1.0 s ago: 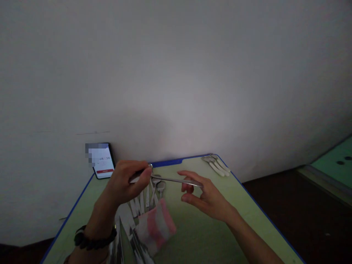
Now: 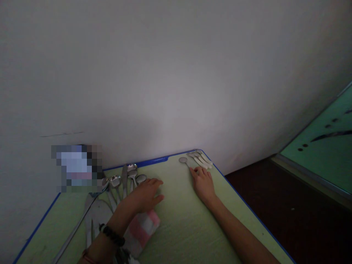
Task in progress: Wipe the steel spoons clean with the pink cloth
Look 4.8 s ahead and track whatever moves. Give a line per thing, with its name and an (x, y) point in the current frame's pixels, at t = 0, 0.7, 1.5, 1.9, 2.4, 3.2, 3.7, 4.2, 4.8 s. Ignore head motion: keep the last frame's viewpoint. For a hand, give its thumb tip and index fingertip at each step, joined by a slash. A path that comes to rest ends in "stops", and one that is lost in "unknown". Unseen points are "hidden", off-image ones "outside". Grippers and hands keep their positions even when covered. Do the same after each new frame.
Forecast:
pink and white cloth: (142, 229) (142, 229) (146, 220) (162, 191) (160, 192) (158, 195) (167, 186) (169, 183) (169, 183)
round-bowled steel spoon: (133, 178) (133, 178) (133, 178) (127, 185) (128, 214) (134, 218) (141, 211) (145, 195) (149, 200)
oval-bowled steel spoon: (148, 194) (148, 194) (148, 194) (148, 194) (148, 194) (148, 194) (148, 194) (148, 194) (136, 213)
left hand: (162, 195)/(164, 183) (161, 192)/(163, 187) (130, 184)/(130, 182) (140, 189)/(135, 195) (135, 188)/(129, 197) (147, 184)/(143, 188) (151, 185)/(148, 191) (154, 192)/(146, 187) (142, 201)/(145, 190)
right hand: (194, 175)/(190, 168) (194, 172)/(192, 164) (160, 209)/(152, 207) (169, 189)/(163, 182) (165, 195)/(161, 184) (157, 220)/(152, 198) (171, 196)/(166, 189) (173, 193)/(169, 186) (173, 193)/(169, 186)

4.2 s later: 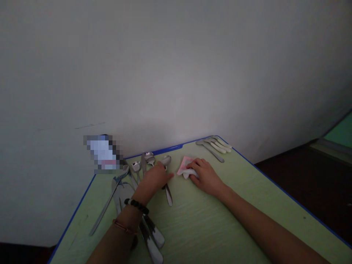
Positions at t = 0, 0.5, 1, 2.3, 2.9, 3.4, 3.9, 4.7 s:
pink and white cloth: (186, 167) (187, 167) (187, 167) (198, 162) (197, 159) (196, 162) (197, 163) (194, 168)
round-bowled steel spoon: (163, 168) (165, 169) (147, 166) (181, 182) (182, 177) (182, 174) (184, 176) (185, 179)
oval-bowled steel spoon: (167, 190) (158, 195) (141, 195) (146, 194) stops
left hand: (172, 175)/(164, 171) (162, 182)/(163, 173) (146, 176)/(147, 177) (186, 174)/(187, 182) (186, 172)/(186, 182) (185, 172)/(184, 183) (188, 173)/(189, 184) (191, 178)/(192, 188)
right hand: (191, 175)/(186, 169) (192, 175)/(187, 169) (192, 175)/(187, 169) (200, 154)/(190, 156) (203, 153)/(195, 151) (197, 161)/(194, 157) (208, 152)/(194, 152) (189, 166)/(190, 165)

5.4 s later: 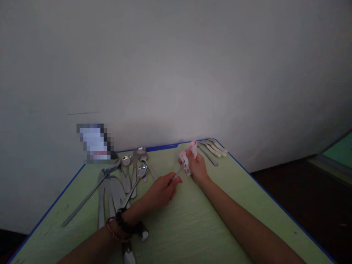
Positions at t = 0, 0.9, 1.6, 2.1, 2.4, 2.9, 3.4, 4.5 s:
pink and white cloth: (188, 158) (182, 156) (181, 160) (182, 158) (185, 157) (180, 165) (183, 159) (185, 156)
round-bowled steel spoon: (179, 172) (174, 170) (172, 173) (171, 169) (173, 167) (169, 180) (176, 175) (175, 167)
left hand: (179, 177)/(180, 186) (176, 174)/(178, 180) (173, 173)/(177, 179) (171, 170)/(173, 170) (172, 169)/(174, 173) (176, 179)/(176, 188) (180, 187)/(178, 194) (174, 175)/(175, 165)
right hand: (186, 149)/(184, 155) (180, 150)/(181, 157) (179, 156)/(180, 156) (185, 144)/(179, 154) (191, 141)/(180, 148) (176, 159)/(174, 153) (181, 149)/(182, 155) (189, 143)/(182, 143)

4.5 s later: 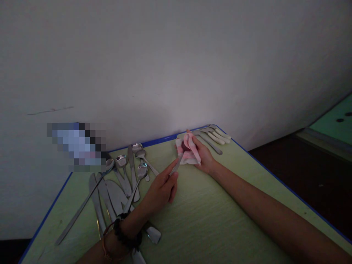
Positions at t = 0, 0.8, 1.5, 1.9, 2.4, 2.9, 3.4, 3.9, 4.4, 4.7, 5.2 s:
round-bowled steel spoon: (178, 163) (180, 164) (178, 169) (178, 172) (179, 173) (183, 169) (186, 170) (187, 172) (182, 165) (185, 168) (186, 170)
left hand: (178, 172)/(177, 159) (183, 176)/(180, 160) (183, 179)/(179, 162) (184, 181)/(179, 163) (185, 181)/(180, 165) (186, 181)/(187, 172) (190, 195)/(191, 185) (191, 202)/(191, 184) (185, 187)/(187, 177) (188, 199)/(193, 183) (191, 200)/(194, 191)

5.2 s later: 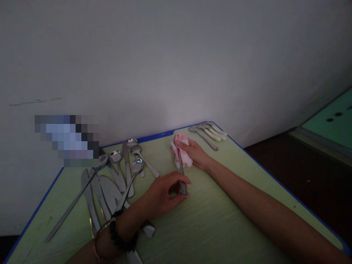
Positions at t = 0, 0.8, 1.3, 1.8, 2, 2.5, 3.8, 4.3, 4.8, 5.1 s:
pink and white cloth: (181, 150) (182, 151) (182, 149) (183, 149) (182, 150) (177, 147) (177, 143) (177, 146) (176, 147) (175, 144)
round-bowled steel spoon: (181, 165) (181, 165) (183, 169) (183, 166) (179, 162) (172, 161) (175, 162) stops
left hand: (185, 194)/(189, 185) (190, 195)/(190, 180) (191, 199)/(192, 185) (183, 190)/(193, 192) (178, 191)/(187, 192) (176, 180)/(183, 180) (176, 181)/(182, 183) (179, 181)/(185, 188) (176, 185)/(185, 188) (183, 188)/(185, 180)
right hand: (176, 141)/(175, 142) (179, 147)/(175, 143) (175, 140)/(177, 143) (179, 142)/(179, 140) (180, 145)/(178, 141) (173, 136)/(173, 140) (175, 133)/(171, 135) (176, 142)/(171, 138) (176, 142)/(170, 138) (174, 136)/(171, 134)

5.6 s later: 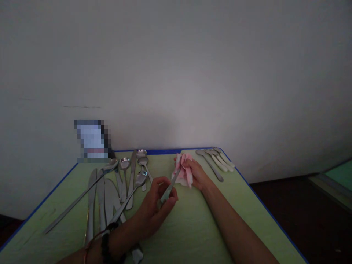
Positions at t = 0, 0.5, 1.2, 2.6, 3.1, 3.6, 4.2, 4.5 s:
round-bowled steel spoon: (173, 181) (177, 183) (181, 189) (181, 190) (181, 190) (178, 180) (173, 178) (171, 179)
left hand: (173, 196)/(172, 185) (181, 204)/(184, 202) (185, 229)/(194, 216) (185, 230)/(193, 219) (185, 229)/(194, 220) (176, 192)/(180, 194) (166, 173)/(170, 185) (159, 168)/(162, 188)

